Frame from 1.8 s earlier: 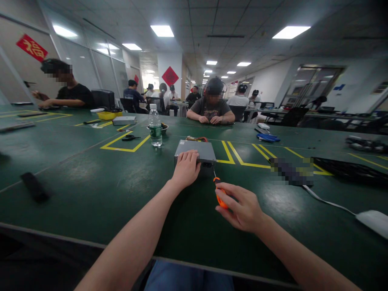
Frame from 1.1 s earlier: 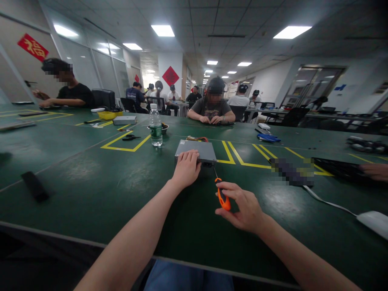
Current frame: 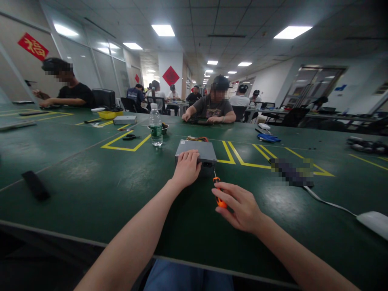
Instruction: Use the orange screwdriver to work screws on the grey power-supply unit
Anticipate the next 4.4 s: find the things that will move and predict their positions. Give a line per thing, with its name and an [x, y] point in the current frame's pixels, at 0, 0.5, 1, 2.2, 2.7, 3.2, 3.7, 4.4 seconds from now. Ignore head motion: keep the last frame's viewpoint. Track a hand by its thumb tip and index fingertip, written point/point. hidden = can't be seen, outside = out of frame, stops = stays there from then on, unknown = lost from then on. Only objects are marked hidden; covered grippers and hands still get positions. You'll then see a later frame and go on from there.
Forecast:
right hand: [232, 208]/[228, 193] [230, 205]/[227, 193] [230, 204]/[232, 196] [230, 209]/[228, 196] [231, 206]/[228, 194] [230, 202]/[227, 190] [233, 197]/[234, 191] [224, 199]/[224, 192]

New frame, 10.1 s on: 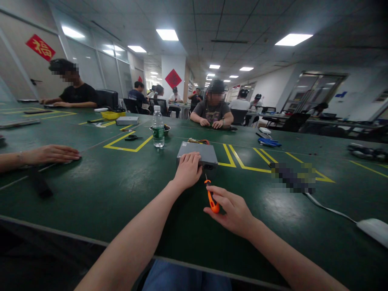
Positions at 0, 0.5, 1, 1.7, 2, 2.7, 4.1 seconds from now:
left hand: [214, 166]/[216, 158] [214, 166]/[215, 158] [214, 166]/[215, 158] [214, 166]/[215, 158] [214, 166]/[215, 158] [214, 167]/[215, 159] [220, 170]/[220, 172]
right hand: [221, 211]/[224, 201] [222, 213]/[220, 200] [223, 211]/[218, 198] [224, 206]/[227, 198] [223, 205]/[219, 199] [224, 203]/[221, 198] [226, 199]/[226, 189]

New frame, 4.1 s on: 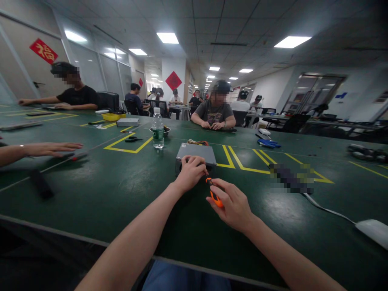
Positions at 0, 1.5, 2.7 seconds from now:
orange and black screwdriver: [212, 189] [225, 192] [219, 191]
left hand: [219, 171]/[219, 172] [214, 166]/[217, 160] [213, 166]/[217, 160]
right hand: [225, 199]/[224, 189] [238, 195]/[237, 190] [232, 209]/[229, 195]

